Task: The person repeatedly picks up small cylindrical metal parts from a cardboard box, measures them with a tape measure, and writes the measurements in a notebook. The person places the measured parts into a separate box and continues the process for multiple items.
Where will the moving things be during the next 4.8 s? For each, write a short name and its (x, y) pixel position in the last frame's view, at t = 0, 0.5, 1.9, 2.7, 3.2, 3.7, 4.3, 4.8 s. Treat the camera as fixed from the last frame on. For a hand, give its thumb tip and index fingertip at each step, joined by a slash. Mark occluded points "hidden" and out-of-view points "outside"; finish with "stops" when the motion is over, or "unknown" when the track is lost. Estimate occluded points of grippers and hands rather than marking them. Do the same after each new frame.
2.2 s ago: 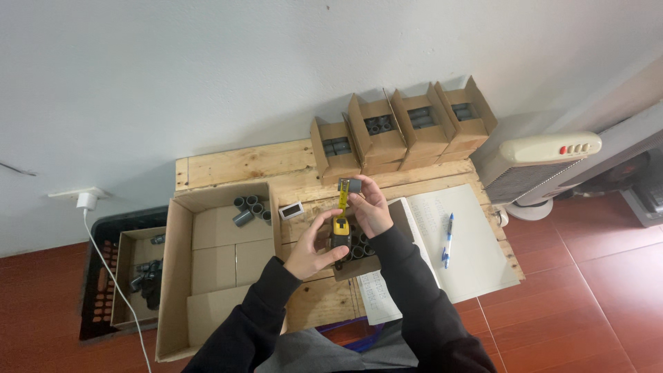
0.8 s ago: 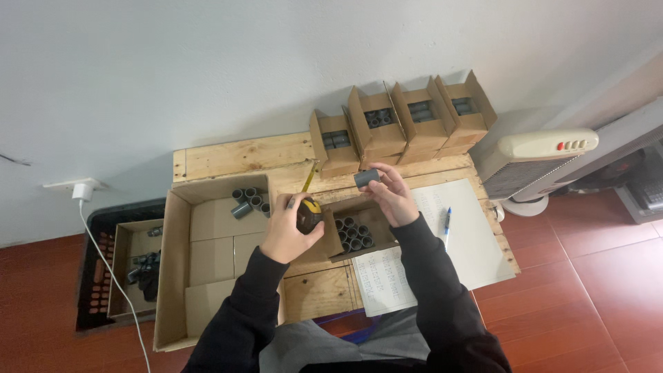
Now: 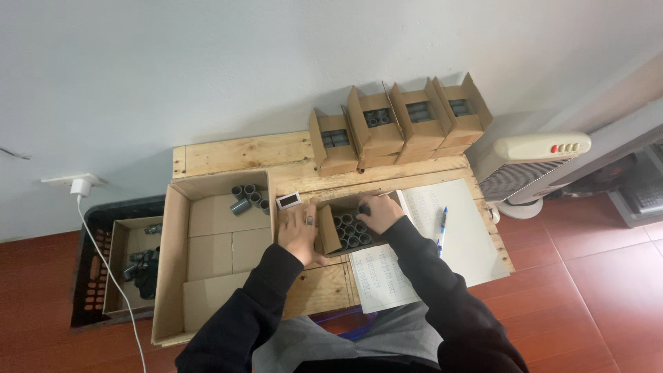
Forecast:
blue and white pen: (441, 231) (441, 231) (460, 225) (459, 224) (449, 234) stops
gray cylindrical pipe coupling: (240, 207) (240, 207) (240, 207) (240, 207) (240, 207) (241, 209) (241, 212) (327, 210)
left hand: (328, 266)/(311, 203) (329, 260)/(317, 197) (330, 257)/(319, 196) (331, 257)/(320, 198) (329, 257)/(318, 196) (258, 213)/(260, 199) (231, 221)/(229, 216) (326, 223)/(314, 215)
right hand: (359, 216)/(361, 205) (370, 207)/(364, 207) (435, 217)/(433, 218) (437, 219)/(435, 219) (460, 223)/(448, 213) (461, 217)/(451, 205) (401, 203)/(392, 192) (322, 217)/(319, 201)

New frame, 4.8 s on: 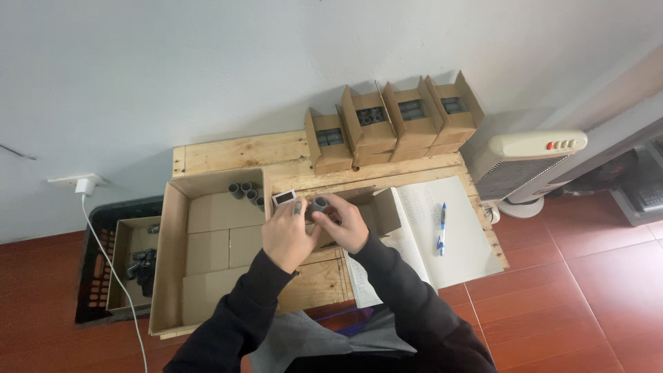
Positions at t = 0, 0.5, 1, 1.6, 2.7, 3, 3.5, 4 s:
yellow and black tape measure: (297, 236) (301, 232) (303, 205) (322, 212) stops
gray cylindrical pipe coupling: (318, 206) (346, 169) (346, 173) (340, 173) stops
left hand: (317, 218)/(305, 210) (307, 258)/(298, 236) (316, 216)/(304, 192) (332, 225)/(327, 194) (334, 227)/(329, 195) (333, 227)/(328, 195) stops
right hand: (313, 212)/(311, 197) (338, 174)/(343, 163) (340, 179)/(343, 164) (337, 181)/(339, 165) (339, 183)/(339, 164) (338, 183)/(339, 165) (334, 173)/(334, 164) (336, 172)/(332, 165)

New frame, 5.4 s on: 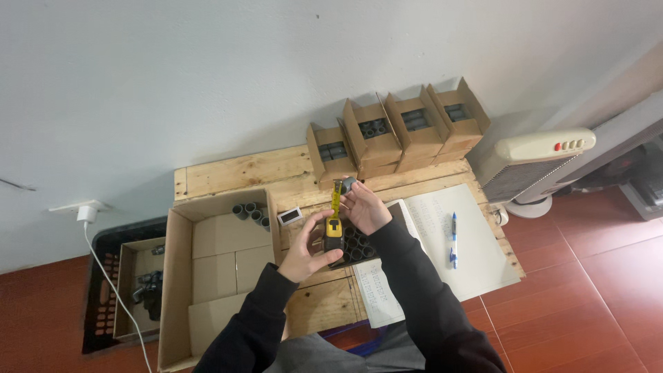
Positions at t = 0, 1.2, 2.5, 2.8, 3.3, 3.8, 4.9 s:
yellow and black tape measure: (334, 235) (334, 237) (335, 238) (334, 237) (333, 237) (307, 230) hidden
gray cylindrical pipe coupling: (345, 184) (345, 186) (344, 188) (343, 189) (343, 190) (353, 189) (379, 226)
left hand: (343, 254)/(332, 211) (344, 256)/(333, 213) (346, 255)/(333, 213) (346, 254)/(331, 212) (344, 254)/(330, 212) (327, 239)/(307, 211) (334, 281)/(311, 223)
right hand: (352, 185)/(345, 180) (353, 186)/(345, 181) (340, 197)/(349, 180) (339, 196)/(348, 179) (338, 198)/(347, 179) (358, 193)/(358, 176) (375, 235)/(376, 223)

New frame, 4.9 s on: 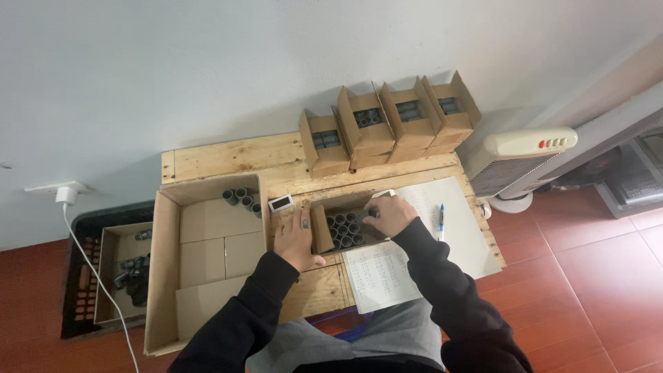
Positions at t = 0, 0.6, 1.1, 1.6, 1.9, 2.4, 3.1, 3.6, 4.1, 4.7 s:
gray cylindrical pipe coupling: (372, 212) (369, 236) stops
gray cylindrical pipe coupling: (256, 208) (256, 208) (256, 208) (256, 208) (256, 208) (256, 208) (256, 208) (256, 208) (254, 208) (270, 191)
left hand: (326, 265)/(306, 208) (326, 262)/(307, 209) (324, 261)/(307, 210) (323, 260)/(307, 211) (323, 258)/(308, 209) (323, 259)/(308, 210) (324, 260)/(309, 210) (309, 249)/(302, 207) (245, 217)/(253, 206) (270, 195)/(269, 195)
right hand: (368, 221)/(369, 211) (372, 223)/(375, 225) (438, 221)/(443, 205) (441, 222)/(448, 207) (429, 218)/(427, 216) (422, 223)/(422, 225) (449, 221)/(431, 210) (453, 221)/(435, 207) (464, 217)/(447, 206) (394, 202)/(383, 193)

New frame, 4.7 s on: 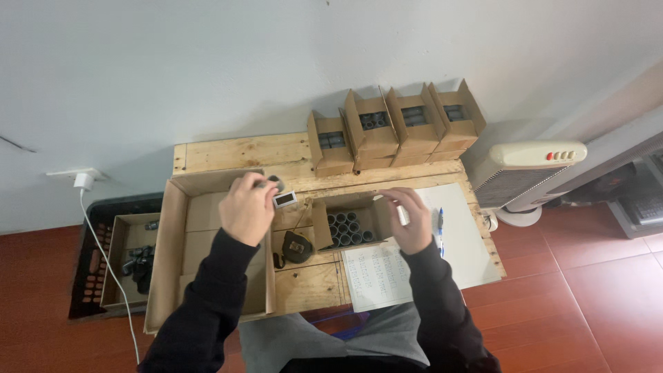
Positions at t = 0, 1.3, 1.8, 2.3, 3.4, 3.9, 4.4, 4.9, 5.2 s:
yellow and black tape measure: (297, 248) (305, 228) (325, 216) stops
gray cylindrical pipe coupling: (272, 184) (340, 174) stops
left hand: (272, 189)/(272, 189) (316, 241)/(305, 222) (335, 230)/(334, 202) (333, 230)/(327, 192) (336, 231)/(329, 193) (334, 228)/(325, 185) stops
right hand: (392, 202)/(382, 192) (334, 182)/(340, 168) (336, 180)/(339, 165) (337, 182)/(339, 167) (337, 182)/(340, 167) (337, 174)/(335, 164) stops

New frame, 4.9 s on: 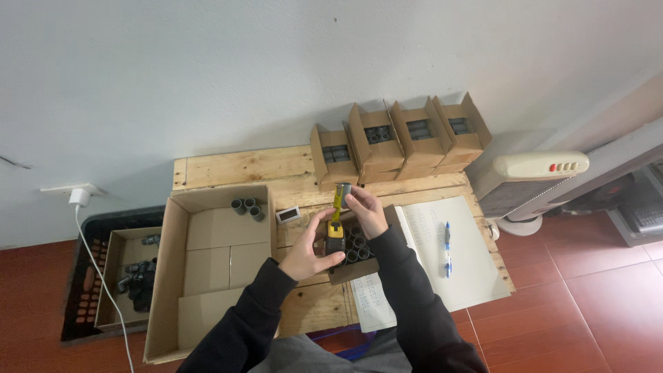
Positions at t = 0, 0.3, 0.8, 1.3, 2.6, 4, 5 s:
right hand: (344, 194)/(342, 184) (344, 194)/(342, 185) (353, 188)/(348, 183) (355, 187)/(345, 187) (350, 194)/(355, 179) stops

